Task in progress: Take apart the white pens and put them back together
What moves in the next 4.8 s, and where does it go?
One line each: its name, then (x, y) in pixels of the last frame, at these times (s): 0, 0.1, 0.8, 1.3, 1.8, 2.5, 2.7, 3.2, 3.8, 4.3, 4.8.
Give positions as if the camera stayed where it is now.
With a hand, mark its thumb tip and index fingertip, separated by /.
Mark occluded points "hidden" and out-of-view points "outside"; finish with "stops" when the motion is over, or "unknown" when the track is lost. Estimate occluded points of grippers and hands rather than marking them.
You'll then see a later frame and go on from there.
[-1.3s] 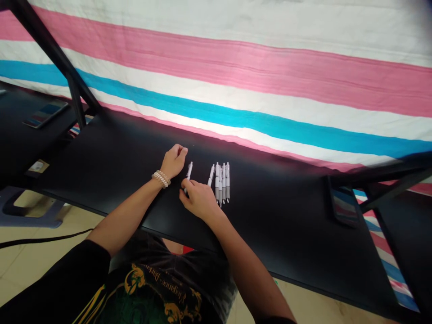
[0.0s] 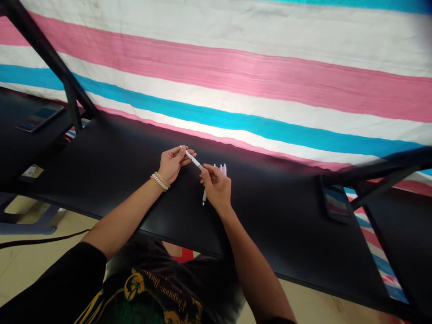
white pen with grey grip: (194, 160) (194, 160) (193, 158) (193, 158) (186, 152) (197, 162) (196, 161) (194, 160) (194, 161) (177, 168) (182, 171)
left hand: (187, 146)/(188, 148) (187, 146)/(188, 148) (185, 143)/(186, 145) (184, 143)/(186, 145) (174, 139)/(177, 140) (187, 146)/(189, 147) (187, 146)/(188, 148) (185, 145)/(187, 146) (187, 145)/(188, 147) (174, 144)/(177, 146) (180, 146)/(184, 151)
right hand: (203, 170)/(203, 162) (202, 171)/(201, 165) (204, 169)/(201, 162) (203, 168)/(206, 158) (213, 171)/(203, 163) (206, 173)/(203, 160) (208, 172)/(207, 161) (206, 169)/(210, 162) (203, 171)/(205, 165) (205, 169)/(207, 164) (193, 177)/(194, 168)

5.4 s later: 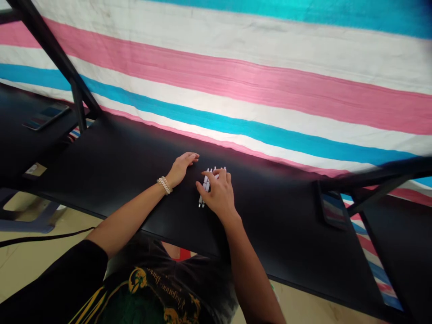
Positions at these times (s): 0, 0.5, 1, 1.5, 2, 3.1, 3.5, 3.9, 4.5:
white pen with grey grip: (205, 189) (189, 179) (181, 188) stops
white pen with grey grip: (202, 189) (187, 181) (178, 188) stops
white pen with grey grip: hidden (192, 177) (185, 188) stops
white pen with grey grip: hidden (196, 175) (188, 190) stops
white pen with grey grip: (209, 176) (200, 175) (192, 188) stops
white pen with grey grip: (210, 178) (200, 176) (192, 187) (202, 178) (196, 162) (199, 160) (199, 161) (200, 163) (204, 165)
left hand: (194, 154)/(199, 156) (192, 155)/(191, 155) (190, 154)/(189, 154) (192, 151)/(193, 151) (191, 149)/(193, 147) (190, 149)/(189, 149) (191, 150)/(190, 149) (193, 152)/(192, 151) (194, 152)/(193, 152)
right hand: (200, 182)/(204, 172) (184, 191)/(185, 177) (196, 189)/(195, 184) (204, 182)/(206, 183) (205, 168)/(200, 170) (208, 167)/(206, 164) (210, 166)/(207, 163) (206, 169)/(202, 166) (209, 171)/(207, 163)

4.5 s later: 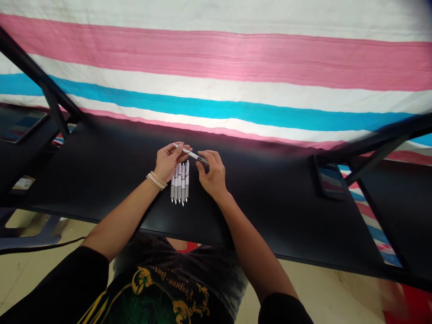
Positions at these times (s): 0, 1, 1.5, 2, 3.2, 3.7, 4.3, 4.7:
white pen with grey grip: (187, 181) (187, 181) (187, 181) (187, 181) (187, 181) (189, 181) (192, 163) (192, 156)
white pen with grey grip: (194, 156) (190, 155) (182, 157) (162, 157) (207, 164) (208, 160) stops
left hand: (183, 144)/(183, 144) (180, 143)/(181, 143) (176, 138)/(176, 142) (155, 137)/(160, 142) (162, 135)/(170, 139) (172, 143)/(169, 140) (184, 145)/(187, 143) (180, 143)/(184, 143)
right hand: (201, 161)/(198, 153) (203, 159)/(205, 152) (198, 161)/(199, 155) (198, 161)/(200, 155) (211, 170)/(207, 165) (188, 184)/(187, 184) (197, 171)/(197, 170) (202, 160)/(197, 163)

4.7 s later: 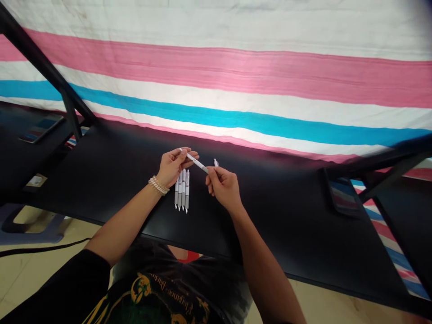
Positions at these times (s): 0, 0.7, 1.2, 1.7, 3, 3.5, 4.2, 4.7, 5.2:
white pen with grey grip: (197, 163) (197, 160) (197, 160) (189, 153) (198, 162) (197, 163) (195, 167) (177, 171) (177, 171)
left hand: (187, 150)/(190, 150) (186, 148)/(187, 149) (185, 148)/(187, 150) (175, 143)/(177, 145) (186, 149)/(188, 151) (187, 150)/(189, 152) (184, 147)/(191, 160) (165, 148)/(165, 162) (168, 148)/(166, 162)
right hand: (208, 168)/(202, 170) (211, 168)/(209, 165) (210, 169)/(207, 168) (217, 167)/(213, 162) (212, 169)/(216, 162) (210, 170)/(210, 164) (198, 174)/(200, 167) (206, 171)/(207, 167) (220, 165)/(220, 164)

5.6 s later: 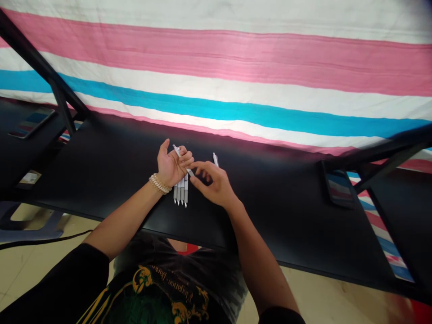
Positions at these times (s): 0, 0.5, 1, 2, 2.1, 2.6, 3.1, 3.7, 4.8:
white pen with grey grip: (186, 187) (186, 187) (186, 187) (195, 169) (195, 165) (194, 159) (192, 154) (194, 155) (197, 157)
white pen with grey grip: (184, 163) (181, 171) (198, 168) (204, 162) stops
left hand: (170, 136)/(179, 155) (173, 142)/(173, 156) (179, 138)/(195, 148) (186, 146)/(187, 142) (191, 147)/(193, 143) (184, 142)/(187, 141) (182, 140)/(183, 143) (184, 141)/(184, 144) (187, 145)/(187, 147)
right hand: (194, 177)/(193, 166) (200, 171)/(202, 160) (199, 181)/(194, 178) (197, 178)/(197, 176) (198, 175)/(200, 173) (204, 164)/(200, 171) (203, 164)/(201, 158) (203, 163)/(204, 155) (207, 165)/(202, 158)

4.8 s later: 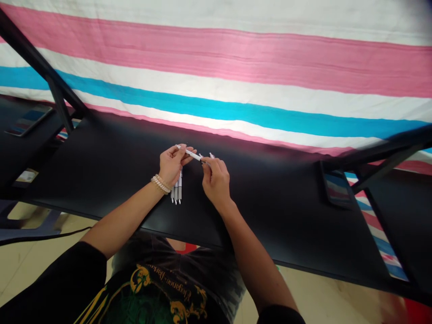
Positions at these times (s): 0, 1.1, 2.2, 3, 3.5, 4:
white pen with grey grip: (180, 185) (180, 185) (180, 185) (180, 185) (180, 185) (190, 170)
white pen with grey grip: (196, 157) (195, 157) (172, 162) (191, 168) (206, 165) (206, 165)
left hand: (187, 144)/(186, 146) (186, 143)/(185, 145) (164, 136)/(172, 144) (179, 138)/(191, 148) (165, 135)/(175, 139) (181, 142)/(181, 142)
right hand: (206, 165)/(201, 157) (207, 163)/(212, 156) (204, 164)/(208, 156) (194, 180)/(187, 171) (189, 183)/(186, 178) (193, 180)/(194, 178)

